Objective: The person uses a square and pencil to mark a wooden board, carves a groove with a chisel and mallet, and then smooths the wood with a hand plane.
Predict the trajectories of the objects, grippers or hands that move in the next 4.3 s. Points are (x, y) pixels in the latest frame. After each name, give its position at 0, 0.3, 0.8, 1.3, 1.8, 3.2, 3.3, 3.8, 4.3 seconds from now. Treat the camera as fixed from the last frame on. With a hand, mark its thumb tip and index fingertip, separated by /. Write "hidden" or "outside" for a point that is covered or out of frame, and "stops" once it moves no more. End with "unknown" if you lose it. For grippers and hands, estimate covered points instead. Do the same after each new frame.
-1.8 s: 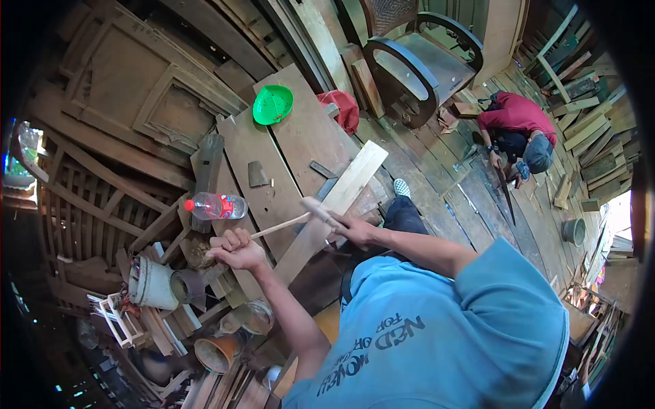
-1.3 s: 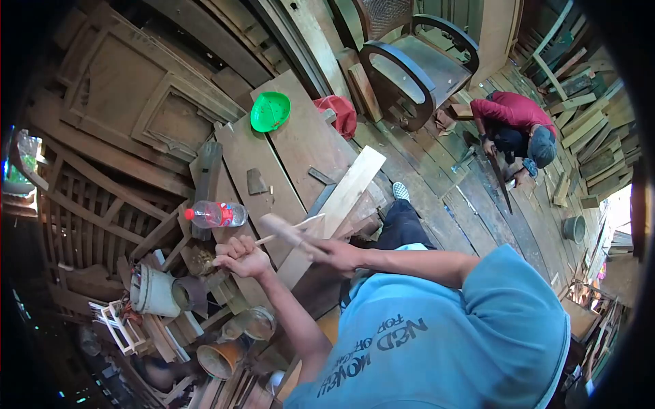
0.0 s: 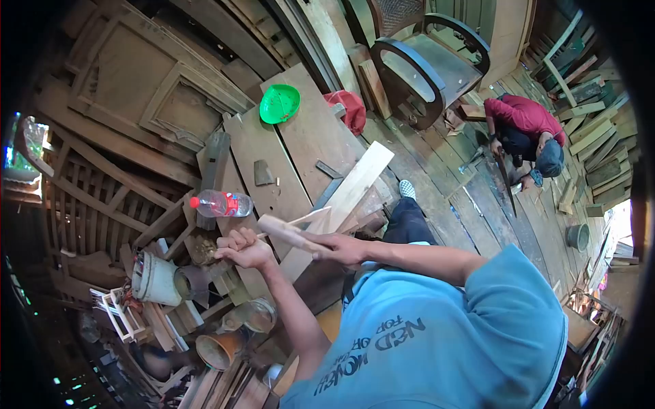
long-handled wooden spatula: (287, 225) (284, 227) (291, 224) (286, 229) (284, 234) (295, 240) (297, 238) (299, 232) (296, 233)
wooden sanding block: (297, 238) (311, 226) (341, 218) (323, 223) (318, 227) (347, 227) (323, 238) (327, 225) (332, 226)
left hand: (213, 255)/(236, 249) (213, 254)/(235, 249) (217, 249)/(239, 244) (215, 262)/(237, 256) (219, 249)/(234, 260) (225, 273)/(249, 274) (228, 273)/(252, 273) (233, 271)/(255, 275) (230, 261)/(251, 269)
right hand: (320, 248)/(310, 224) (325, 236)/(319, 216) (334, 226)/(330, 212) (338, 231)/(324, 215) (328, 236)/(323, 222) (337, 241)/(335, 226) (329, 254)/(324, 236) (336, 241)/(326, 221) (347, 232)/(338, 218)

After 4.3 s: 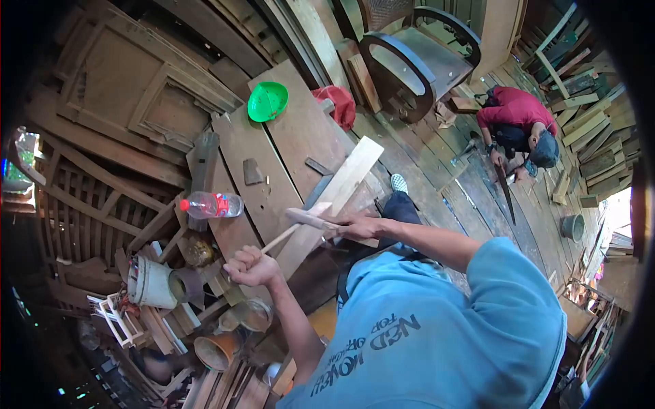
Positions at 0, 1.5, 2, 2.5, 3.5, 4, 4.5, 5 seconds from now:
long-handled wooden spatula: (287, 233) (291, 232) (291, 235) (283, 230) (269, 235) (288, 218) (291, 245) (295, 248)
wooden sanding block: (323, 224) (341, 211) (327, 225) (343, 201) (304, 217) stops
left hand: (221, 264)/(243, 271) (265, 248)/(268, 260) (253, 251)/(258, 263) (228, 267)/(240, 277) (215, 318)/(225, 315) (260, 279)/(271, 287) (287, 304)/(291, 310) (292, 304)/(295, 311)
right hand: (338, 229)/(329, 215) (343, 226)/(334, 214) (343, 232)/(329, 220) (343, 210)/(339, 196) (298, 179)/(299, 186) (298, 165)/(300, 171) (292, 199)/(292, 203) (294, 208)/(292, 210)

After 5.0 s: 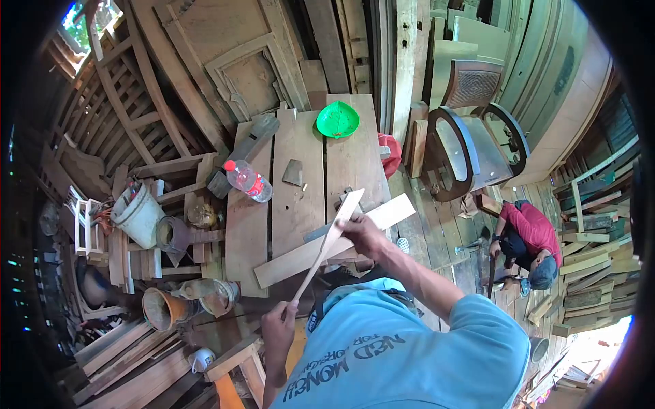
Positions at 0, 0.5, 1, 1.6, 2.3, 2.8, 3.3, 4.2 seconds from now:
long-handled wooden spatula: (321, 256) (332, 256) (323, 250) (323, 258) (317, 265) (295, 270) (266, 250) (314, 248)
left hand: (294, 302)/(290, 310) (301, 303)/(296, 310) (300, 304)/(295, 310) (298, 306)/(290, 312) (299, 305)/(292, 311) (284, 254)/(292, 248) (215, 237)/(213, 211) (288, 245)/(292, 245)
right hand: (338, 222)/(333, 223) (371, 194)/(363, 194) (339, 221)/(333, 216) (343, 219)/(339, 219) (317, 258)/(316, 262) (296, 287)/(291, 290) (270, 251)/(260, 262) (347, 265)/(341, 255)

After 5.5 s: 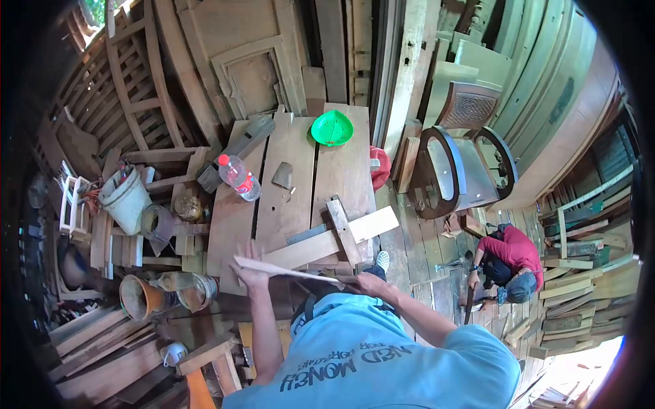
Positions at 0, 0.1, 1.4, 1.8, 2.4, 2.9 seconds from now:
long-handled wooden spatula: (302, 274) (298, 272) (311, 251) (303, 264) (303, 270) (295, 263)
left hand: (227, 262)/(239, 242) (228, 260)/(240, 239) (306, 251)/(310, 250) (278, 252)/(285, 247) (240, 246)/(244, 244) (266, 245)/(267, 243)
right hand: (344, 288)/(340, 283) (344, 288)/(339, 282) (318, 255)/(323, 262) (308, 261)/(309, 274) (322, 274)/(322, 282) (316, 270)/(315, 278)

